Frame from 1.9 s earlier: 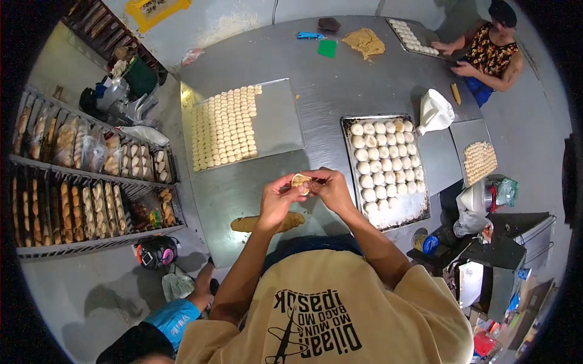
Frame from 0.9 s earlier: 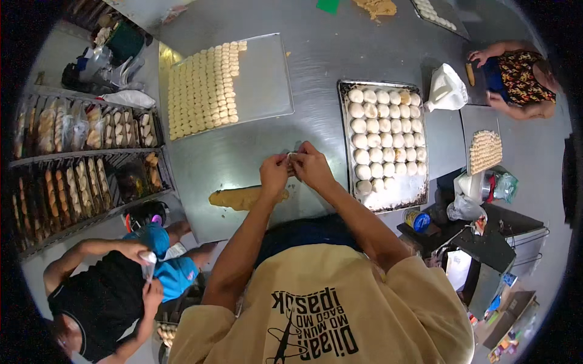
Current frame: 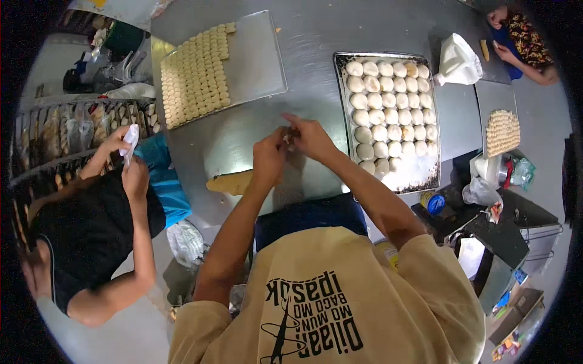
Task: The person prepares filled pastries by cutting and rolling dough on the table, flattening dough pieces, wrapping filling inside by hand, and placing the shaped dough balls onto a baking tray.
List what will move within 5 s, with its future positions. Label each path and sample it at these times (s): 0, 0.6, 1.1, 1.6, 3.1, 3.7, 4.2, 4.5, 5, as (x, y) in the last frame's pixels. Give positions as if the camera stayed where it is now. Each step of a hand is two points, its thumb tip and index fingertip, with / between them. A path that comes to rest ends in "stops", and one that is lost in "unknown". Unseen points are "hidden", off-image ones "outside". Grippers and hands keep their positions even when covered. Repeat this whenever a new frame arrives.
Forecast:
filled white dough ball: (289, 139) (289, 140) (295, 138) (362, 177) (413, 162) stops
white dough piece: hidden hidden hidden hidden hidden (230, 55) (254, 85) (263, 120) (249, 189)
left hand: (286, 143)/(289, 136) (278, 152)/(286, 141) (238, 172)/(239, 166) (296, 198)/(298, 194) (228, 190)/(226, 181) (195, 146)/(194, 140) (246, 85)/(247, 83) (248, 121)/(261, 126) (248, 187)/(250, 180)
right hand: (292, 141)/(282, 116) (290, 134)/(289, 118) (300, 110)/(308, 90) (359, 185)/(365, 173) (256, 87)/(255, 81) (235, 57)/(235, 50) (259, 87)/(254, 78) (267, 125)/(262, 118) (282, 185)/(274, 168)

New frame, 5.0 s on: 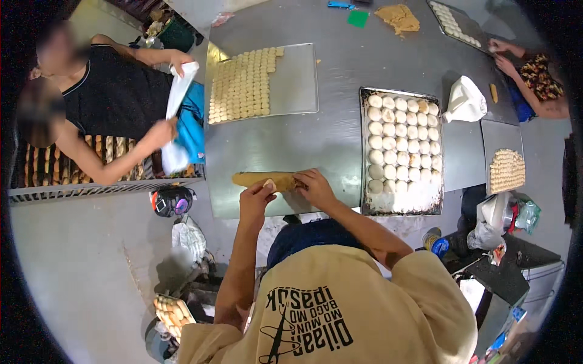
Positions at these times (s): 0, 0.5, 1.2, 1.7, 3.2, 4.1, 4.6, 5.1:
white dough piece: (270, 186) (285, 181) (258, 198) (261, 196) (268, 183) (278, 167) (285, 161) (286, 164)
lump of brown filling: hidden (316, 177) (310, 178) (307, 179) hidden hidden (298, 155) (288, 163)
left hand: (270, 183)/(272, 179) (287, 178)/(291, 173) (258, 196)/(263, 192) (258, 192)/(261, 190) (266, 178)/(270, 175) (279, 166)/(282, 163) (282, 157)/(287, 153) (279, 163)/(290, 158)
right hand: (298, 192)/(294, 176) (316, 177)/(316, 173) (321, 132)/(325, 149) (312, 205)/(308, 187) (335, 148)/(331, 141) (323, 134)/(318, 150) (300, 168)/(298, 144) (296, 173)/(294, 148)

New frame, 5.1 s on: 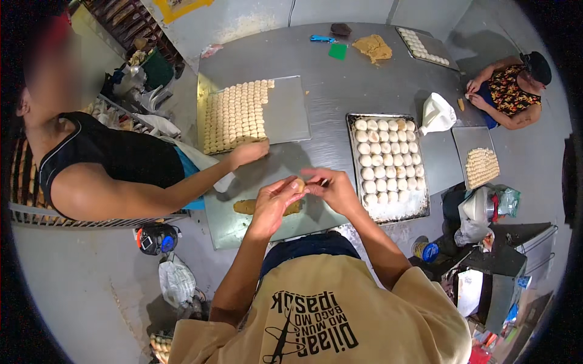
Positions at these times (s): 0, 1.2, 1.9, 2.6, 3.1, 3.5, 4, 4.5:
white dough piece: (298, 186) (312, 184) (305, 180) (306, 181) (311, 181) (314, 178) stops
lump of brown filling: (300, 184) (313, 185) (305, 182) hidden hidden hidden hidden hidden
left hand: (294, 184)/(301, 180) (306, 180)/(311, 173) (305, 182)/(308, 176) (304, 178)/(305, 179) (311, 184)/(310, 178) (313, 183)/(311, 178) (303, 190)/(309, 180) (276, 208)/(276, 203)
right hand: (307, 193)/(303, 170) (315, 178)/(309, 172) (309, 181)/(306, 170) (308, 179)/(307, 176) (310, 179)/(311, 174) (315, 179)/(308, 163) (316, 177)/(314, 163) (319, 152)/(328, 138)

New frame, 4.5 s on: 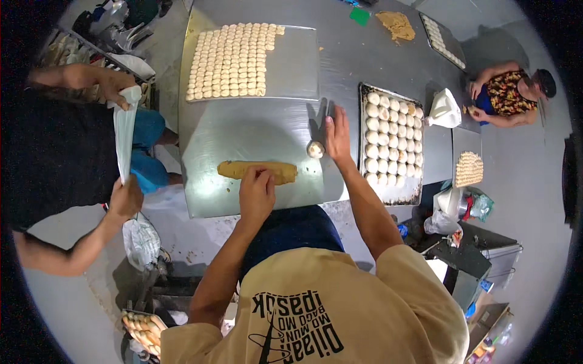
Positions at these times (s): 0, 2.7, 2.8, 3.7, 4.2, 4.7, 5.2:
white dough piece: hidden (347, 74) (353, 86) (367, 186) (325, 189) (326, 188) (321, 189)
lump of brown filling: hidden hidden hidden hidden hidden (363, 176) (344, 186)
left hand: (271, 178)/(271, 171) (338, 182)/(332, 177) (343, 175)/(337, 170) (367, 186)/(365, 179) (325, 187)/(323, 185) (326, 185)/(323, 182) (322, 186)/(320, 182)
right hand: (326, 118)/(336, 104) (353, 78)/(350, 72) (358, 87)/(355, 81) (373, 185)/(370, 178) (338, 197)/(339, 182) (360, 175)/(357, 174) (345, 188)/(344, 180)

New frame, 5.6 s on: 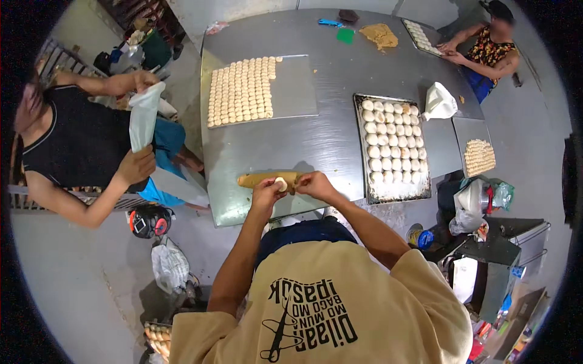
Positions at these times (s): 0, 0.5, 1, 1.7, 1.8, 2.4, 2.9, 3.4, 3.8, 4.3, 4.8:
white dough piece: (281, 184) (281, 196) (283, 209) (275, 202) (270, 203) (278, 191) (286, 190) (305, 154) (298, 154) (268, 170) (296, 160)
lump of brown filling: (299, 183) (329, 168) (338, 177) (311, 182) hidden hidden hidden (317, 148) (300, 153) (266, 170) (294, 158)
left hand: (279, 183)/(279, 179) (281, 194)/(281, 192) (280, 204)/(280, 203) (272, 199)/(272, 198) (271, 198)/(272, 197) (278, 188)/(279, 186) (283, 190)/(283, 185) (299, 152)/(304, 150) (301, 150)/(303, 150) (265, 171)/(268, 164) (297, 162)/(293, 154)
right hand: (298, 187)/(299, 182) (321, 147)/(320, 155) (334, 164)/(329, 167) (307, 183)/(311, 183) (316, 177)/(318, 180) (322, 132)/(321, 149) (319, 132)/(322, 150) (322, 158)/(318, 139) (306, 161)/(303, 140) (288, 170)/(291, 159) (298, 162)/(292, 158)

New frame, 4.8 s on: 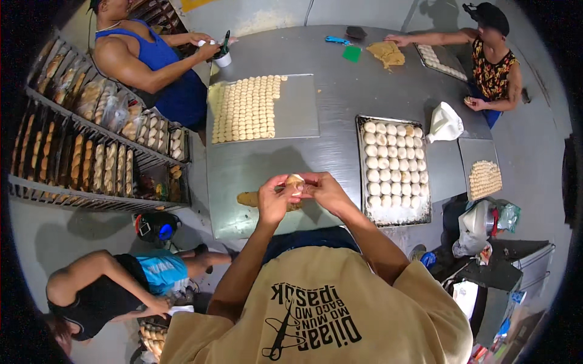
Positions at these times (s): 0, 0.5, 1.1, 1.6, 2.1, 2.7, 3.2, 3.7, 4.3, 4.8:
white dough piece: (295, 183) (270, 191) (287, 196) (312, 192) (331, 191) (326, 193) (332, 193) (329, 194) (332, 193) (377, 210)
lump of brown filling: (293, 180) (270, 191) (287, 197) (312, 192) hidden hidden hidden hidden hidden hidden
left hand: (295, 185)/(292, 176) (267, 189)/(271, 184) (284, 197)/(292, 192) (313, 193)/(315, 189) (328, 186)/(331, 186) (325, 195)/(321, 190) (327, 198)/(329, 191) (325, 203)/(328, 195) (292, 222)/(297, 216) (317, 215)/(325, 213)
right hand: (296, 185)/(292, 180) (302, 193)/(300, 186) (308, 185)/(307, 180) (312, 193)/(312, 187) (330, 190)/(328, 185) (329, 194)/(325, 191) (333, 193)/(327, 181) (333, 195)/(327, 179) (334, 172)/(343, 157) (378, 215)/(381, 208)

